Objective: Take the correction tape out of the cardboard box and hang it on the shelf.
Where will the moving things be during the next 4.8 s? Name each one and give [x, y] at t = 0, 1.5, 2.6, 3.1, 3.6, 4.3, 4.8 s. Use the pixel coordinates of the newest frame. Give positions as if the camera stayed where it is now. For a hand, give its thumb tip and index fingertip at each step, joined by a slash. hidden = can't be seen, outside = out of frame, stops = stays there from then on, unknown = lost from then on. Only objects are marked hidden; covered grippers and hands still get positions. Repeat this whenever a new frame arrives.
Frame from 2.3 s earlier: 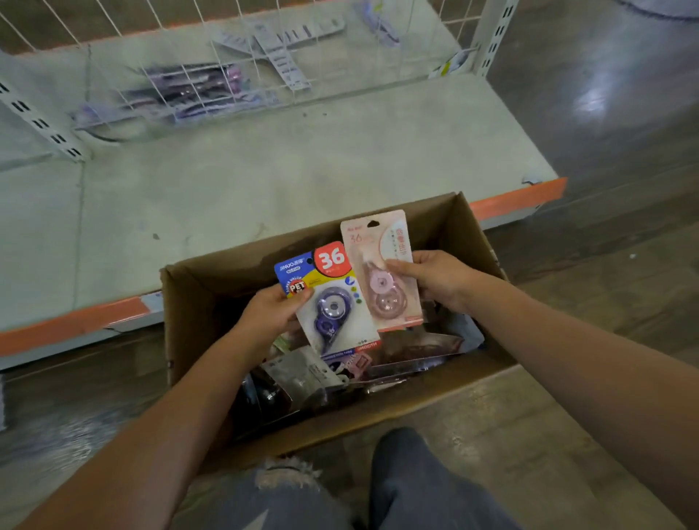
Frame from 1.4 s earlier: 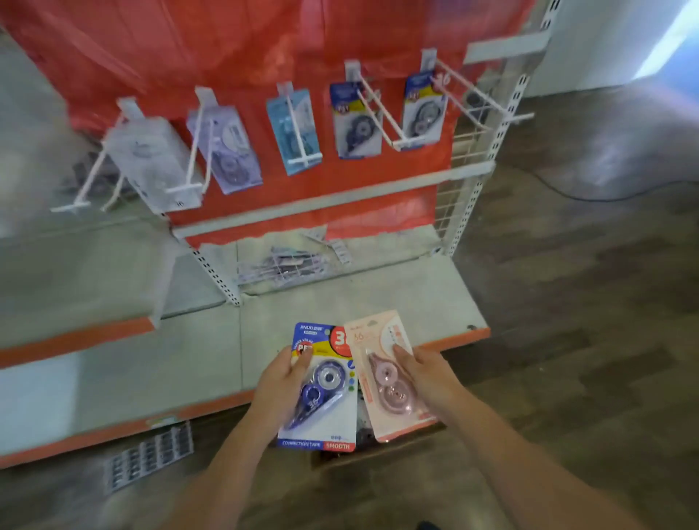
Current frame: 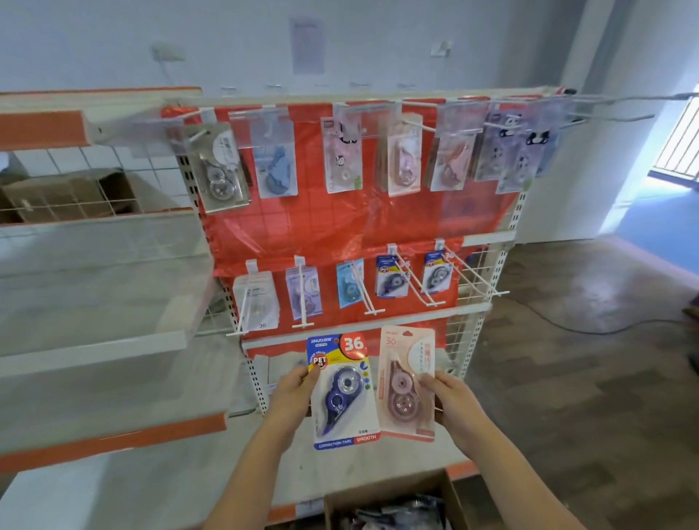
blue correction tape pack: [343, 390] [430, 330] [412, 308] [404, 293] [398, 280] stops
peach-pink correction tape pack: [406, 384] [497, 347] [483, 342] [483, 371] [490, 360] [515, 308] [455, 206]
left hand: [320, 365]/[330, 371] [408, 323]/[416, 324] [395, 305]/[399, 311] unknown
right hand: [420, 376]/[408, 374] [498, 352]/[494, 358] [484, 353]/[481, 361] [528, 399]/[528, 416] [483, 368]/[487, 378] [508, 301]/[500, 303] [466, 192]/[460, 199]

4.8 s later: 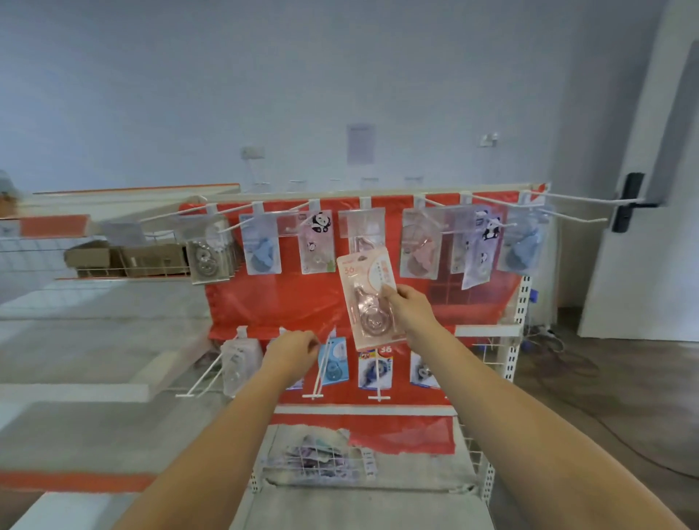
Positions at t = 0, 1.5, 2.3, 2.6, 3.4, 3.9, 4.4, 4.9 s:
peach-pink correction tape pack: [371, 298] [370, 246] stops
left hand: [315, 342]/[316, 344] [315, 331]/[320, 333] [313, 339]/[312, 335] [323, 404]/[324, 392] outside outside outside outside
right hand: [384, 286]/[379, 292] [377, 241]/[383, 248] [373, 307]/[378, 304] [355, 400]/[359, 389] outside outside outside outside

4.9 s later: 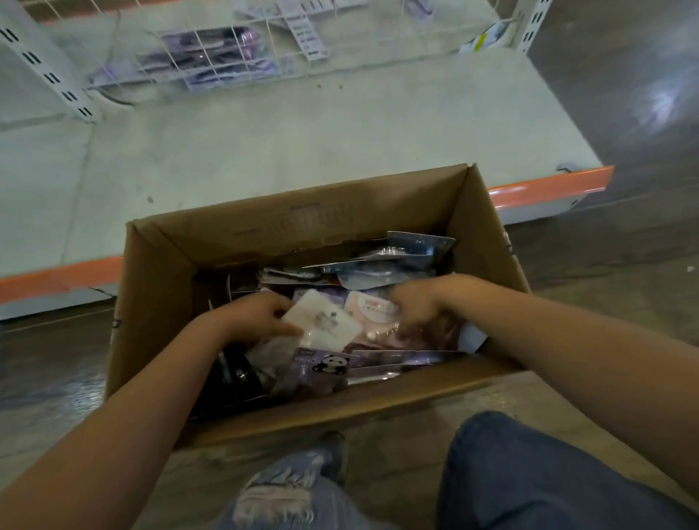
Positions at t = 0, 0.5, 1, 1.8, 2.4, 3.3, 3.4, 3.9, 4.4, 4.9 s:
white correction tape pack: [307, 331] [265, 270] hidden hidden hidden hidden hidden hidden hidden hidden
peach-pink correction tape pack: [388, 318] [385, 244] hidden hidden hidden hidden hidden hidden hidden hidden
left hand: [300, 329]/[300, 326] [253, 251]/[264, 254] unknown
right hand: [395, 335]/[387, 317] [373, 259]/[362, 249] unknown

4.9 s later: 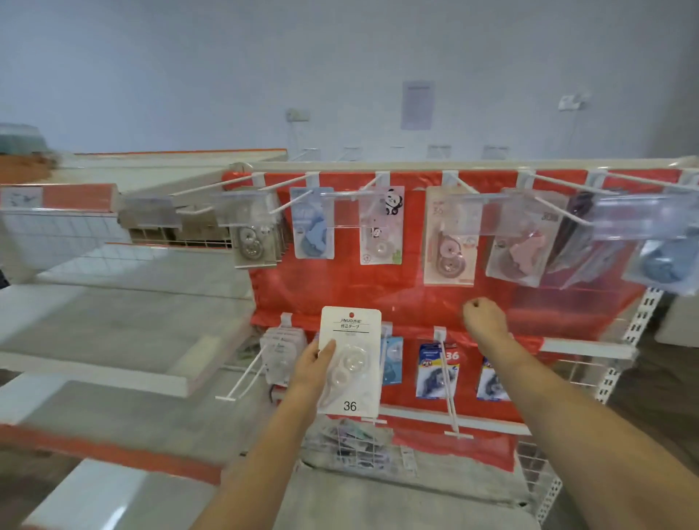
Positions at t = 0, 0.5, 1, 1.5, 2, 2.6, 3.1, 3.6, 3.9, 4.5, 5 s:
white correction tape pack: [349, 362] [262, 338] [230, 384] [207, 522] [240, 456] [245, 444] [264, 411] [287, 374] [284, 362] stops
left hand: [334, 342]/[340, 339] [235, 318]/[242, 317] [192, 366]/[205, 364] [172, 509]/[183, 511] [214, 432]/[217, 443] [219, 417]/[216, 433] [240, 387]/[246, 399] [261, 356]/[268, 366] [269, 414]/[265, 410] outside outside
right hand: [471, 306]/[467, 308] [360, 307]/[363, 305] [305, 353]/[314, 346] [298, 509]/[304, 500] [290, 483]/[293, 484] [278, 483]/[281, 482] [282, 480]/[283, 482] [309, 474]/[314, 475] [340, 493]/[344, 490] outside outside

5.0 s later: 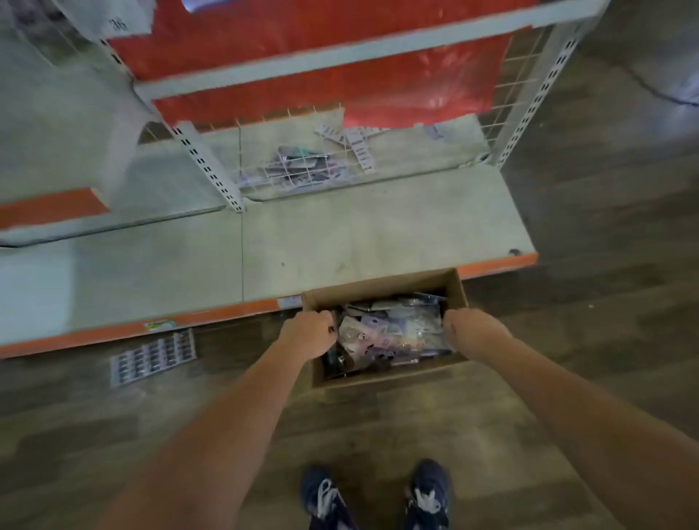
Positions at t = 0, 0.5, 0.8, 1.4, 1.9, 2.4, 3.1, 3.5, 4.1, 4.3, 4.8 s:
pink panda correction tape pack: [355, 341] [355, 341] [355, 341] [355, 341] [359, 348] [361, 327] [308, 329] hidden outside outside outside
white correction tape pack: hidden [446, 342] [446, 342] [446, 342] [436, 340] [416, 331] [453, 299] hidden outside outside outside
left hand: [335, 327]/[328, 326] [362, 330]/[366, 327] [367, 333]/[375, 325] [366, 339]/[372, 324] [356, 350]/[364, 337] [365, 333]/[364, 326] [324, 340]/[332, 303] unknown
right hand: [456, 326]/[452, 326] [431, 331]/[424, 323] [436, 327]/[437, 324] [435, 324]/[427, 331] [435, 328]/[432, 334] [426, 321]/[424, 307] [481, 245]/[467, 245] outside [47, 1]/[40, 4] outside outside

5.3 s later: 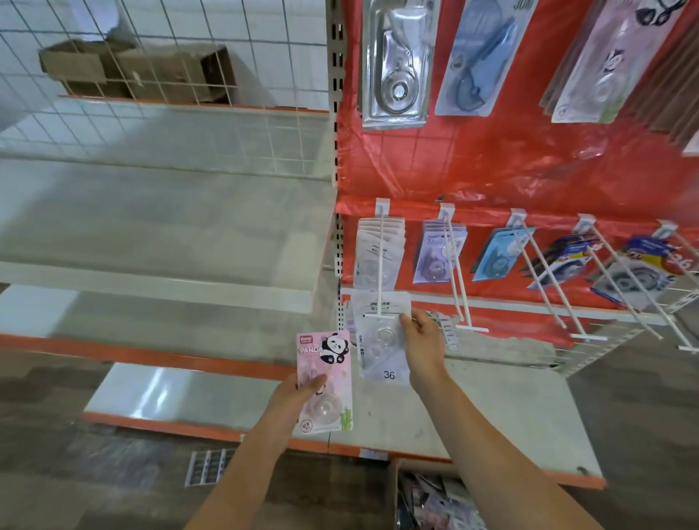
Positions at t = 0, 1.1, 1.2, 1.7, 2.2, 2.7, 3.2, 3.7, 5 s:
pink panda correction tape pack: [324, 382] [354, 426] [368, 452] outside [554, 413] [651, 287] outside outside [693, 96]
white correction tape pack: [382, 337] [379, 267] [379, 267] [379, 267] [379, 267] [379, 267] [379, 267] [379, 267] hidden
left hand: [335, 379]/[328, 372] [365, 426]/[361, 416] [380, 456]/[375, 437] outside [648, 451]/[532, 346] [676, 273]/[662, 265] outside outside outside/[663, 97]
right hand: [404, 314]/[397, 316] [428, 387]/[426, 377] [447, 416]/[444, 412] outside/[589, 524] outside outside outside outside [697, 207]/[653, 200]

